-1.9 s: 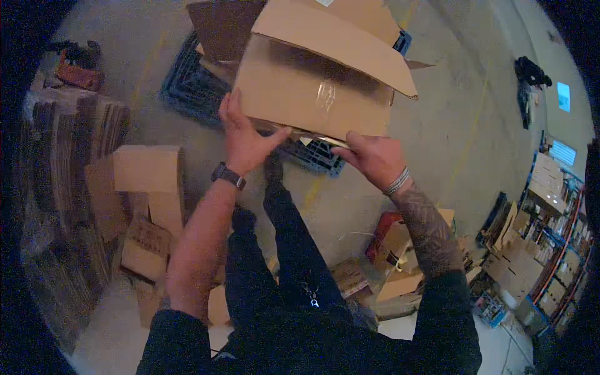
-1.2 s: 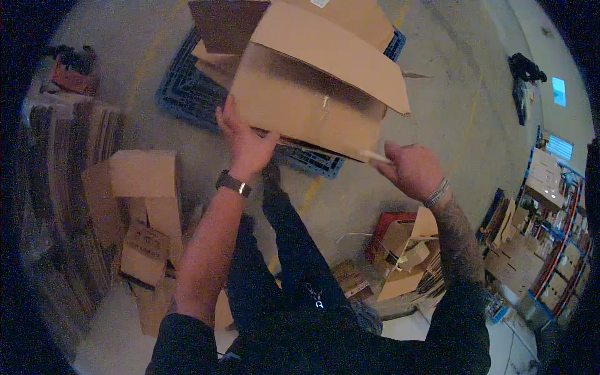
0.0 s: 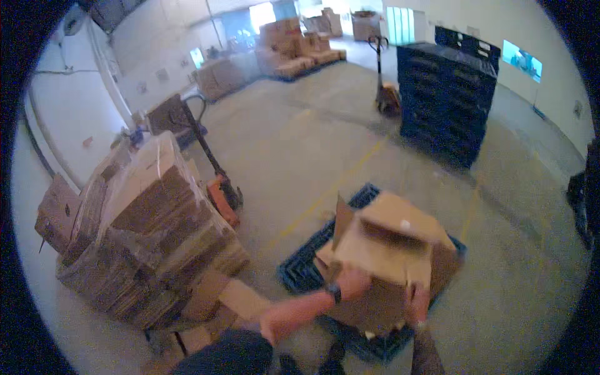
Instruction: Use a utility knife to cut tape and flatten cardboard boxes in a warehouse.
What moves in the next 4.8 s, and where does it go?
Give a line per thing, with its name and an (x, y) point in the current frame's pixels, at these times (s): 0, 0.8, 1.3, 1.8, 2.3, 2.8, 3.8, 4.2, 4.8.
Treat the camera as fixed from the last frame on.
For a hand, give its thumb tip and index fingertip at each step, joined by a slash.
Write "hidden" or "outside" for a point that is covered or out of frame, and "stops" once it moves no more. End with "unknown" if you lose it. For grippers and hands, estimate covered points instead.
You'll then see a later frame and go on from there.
brown cardboard box: (382, 267) (344, 253) (358, 243) (365, 260) (361, 272) (381, 270) (362, 281) (406, 262) (427, 218)
yellow utility knife: (412, 291) (370, 253) (418, 269) (452, 263) (433, 264) (441, 274) (454, 256) (459, 249) (472, 170)
left hand: (361, 282)/(362, 277) (351, 254)/(344, 257) (345, 226)/(335, 231) (307, 220)/(298, 213) (252, 257)/(271, 274) (290, 253)/(317, 277) (361, 281)/(350, 274) (361, 296)/(367, 284) (378, 228)/(370, 222)
right hand: (403, 287)/(409, 286) (379, 271)/(379, 257) (430, 279)/(429, 268) (456, 265)/(452, 264) (437, 263)/(432, 270) (442, 285)/(438, 278) (399, 317)/(398, 313) (453, 264)/(459, 250) (463, 180)/(468, 177)

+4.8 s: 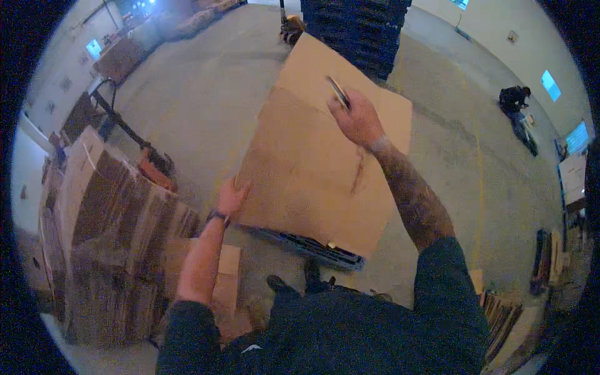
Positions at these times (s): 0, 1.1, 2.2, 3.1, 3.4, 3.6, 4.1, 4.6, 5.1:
brown cardboard box: (319, 155) (319, 177) stops
yellow utility knife: (338, 93) (343, 264) (355, 302) (302, 295) (297, 299) (298, 301) (306, 305) (298, 302) (256, 309)
left hand: (245, 187)/(236, 183) outside (267, 339)/(268, 334) (247, 312)/(253, 319) (269, 307)/(271, 299) (274, 316)/(274, 308) (218, 328)/(219, 331) (250, 339)/(241, 313) (248, 339)/(236, 314)
right hand: (325, 108)/(337, 102) (344, 275)/(342, 270) (358, 311)/(361, 307) (295, 317)/(299, 305) (288, 318)/(289, 304) (290, 318)/(289, 305) (300, 322)/(297, 313) (302, 321)/(299, 309) (264, 324)/(259, 312)

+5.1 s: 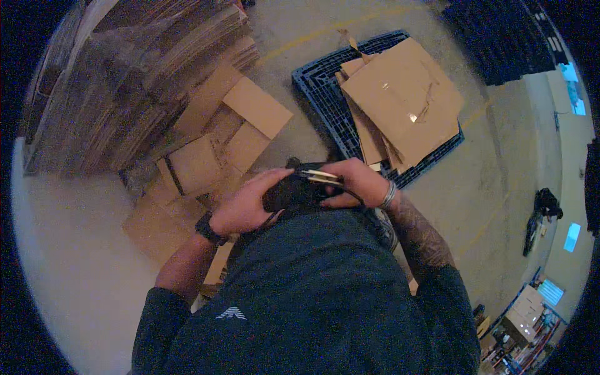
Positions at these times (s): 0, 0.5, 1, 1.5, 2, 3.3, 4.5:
yellow utility knife: (322, 177) (345, 166) (325, 185) (320, 184) (311, 181) (299, 197) (422, 216)
black cabled device with barcode label: (286, 195) (284, 207) (281, 242) (283, 231) (280, 220) (257, 185) (286, 160)
left hand: (289, 211)/(292, 170) (263, 225)/(261, 187) (268, 256)/(271, 213) (274, 246)/(276, 203) (266, 238)/(276, 192) (254, 181)/(258, 166) (267, 165)/(293, 152)
right hand: (323, 202)/(322, 182) (328, 178)/(334, 174) (334, 199)/(332, 186) (335, 192)/(326, 178) (332, 187)/(324, 172) (315, 203)/(298, 183) (375, 220)/(385, 187)

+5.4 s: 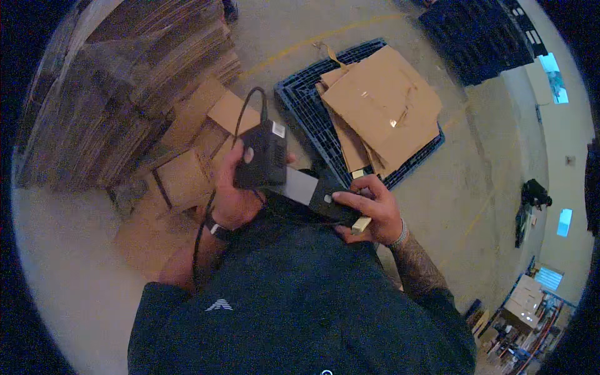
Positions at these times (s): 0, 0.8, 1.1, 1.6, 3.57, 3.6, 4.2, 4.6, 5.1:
yellow utility knife: (361, 225) (365, 185) (366, 204) (357, 203) (361, 232) (361, 235) (352, 251) stops
black cabled device with barcode label: (262, 155) (263, 146) (244, 150) (226, 198) (228, 234) (226, 238) (228, 260) stops
gray and black power bank with display: (319, 195) (308, 197) (304, 194) (308, 202) (315, 216) (314, 218) (307, 233) stops
left hand: (239, 144)/(274, 135) (239, 129)/(279, 135) (211, 144)/(244, 131) (188, 206)/(235, 171) (202, 239)/(241, 216) (206, 241)/(241, 218) (224, 249)/(239, 240) stops
right hand: (340, 236)/(336, 196) (342, 203)/(331, 187) (331, 225)/(336, 181) (322, 232)/(333, 184) (331, 237)/(337, 187) (331, 239)/(337, 189) (324, 255)/(331, 206) stops

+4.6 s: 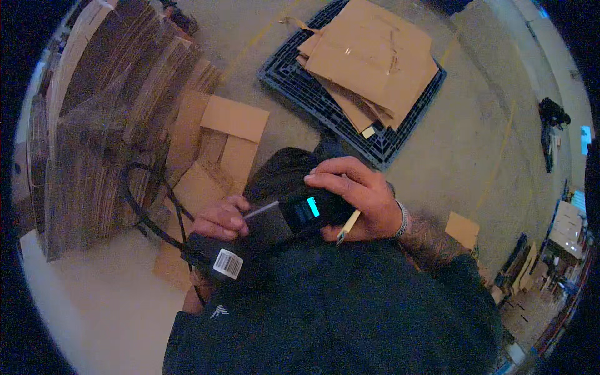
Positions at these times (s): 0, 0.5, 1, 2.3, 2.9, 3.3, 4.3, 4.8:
yellow utility knife: (349, 225) (348, 224) (345, 217) (342, 201) (347, 193) (350, 209) stops
black cabled device with barcode label: (219, 262) (218, 259) (214, 254) (205, 234) (200, 228) (211, 242) stops
gray and black power bank with display: (294, 215) (295, 212) (291, 206) (284, 188) (283, 179) (288, 197) stops
left hand: (211, 250)/(225, 239) (214, 251)/(225, 239) (206, 247)/(221, 232) (203, 239)/(213, 209) (197, 214)/(210, 203) (208, 228)/(218, 217) (194, 244)/(223, 217) (189, 250)/(225, 217)
right hand: (325, 232)/(312, 178) (325, 230)/(312, 177) (324, 224)/(309, 170) (317, 212)/(302, 151) (318, 207)/(301, 143) (324, 217)/(307, 163) stops

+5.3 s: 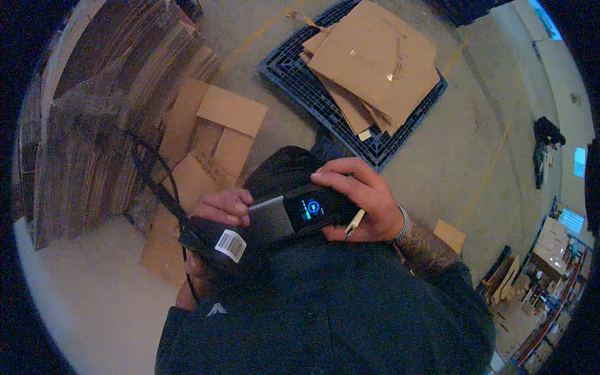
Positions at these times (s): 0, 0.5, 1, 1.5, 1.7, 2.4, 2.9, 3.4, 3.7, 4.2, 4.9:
yellow utility knife: (355, 223) (349, 222) (343, 221) (344, 218) (344, 218) (345, 215) (346, 213) (354, 173) (396, 139) (352, 135) (334, 139)
black cabled device with barcode label: (219, 247) (215, 246) (212, 244) (209, 240) (210, 241) (210, 242) (210, 239) (228, 214) (265, 211) (278, 171) (297, 180)
gray and black power bank with display: (298, 211) (293, 211) (289, 210) (289, 205) (289, 206) (289, 207) (290, 204) (305, 183) (342, 154) (306, 143) (293, 148)
left hand: (186, 265)/(230, 222) (186, 267)/(226, 222) (177, 272)/(223, 220) (175, 265)/(222, 215) (172, 264)/(222, 215) (176, 263)/(222, 218) (174, 263)/(222, 216) (196, 212)/(251, 186) (240, 222)/(256, 185) (263, 175)/(257, 160) (282, 212)/(275, 176)
right hand: (327, 232)/(317, 175) (324, 230)/(312, 176) (321, 228)/(308, 175) (321, 224)/(308, 170) (322, 224)/(308, 170) (322, 226)/(319, 149) (321, 223)/(315, 150) (337, 209)/(330, 163) (366, 167)/(370, 140) (327, 156)/(335, 142) (312, 160)/(321, 145)

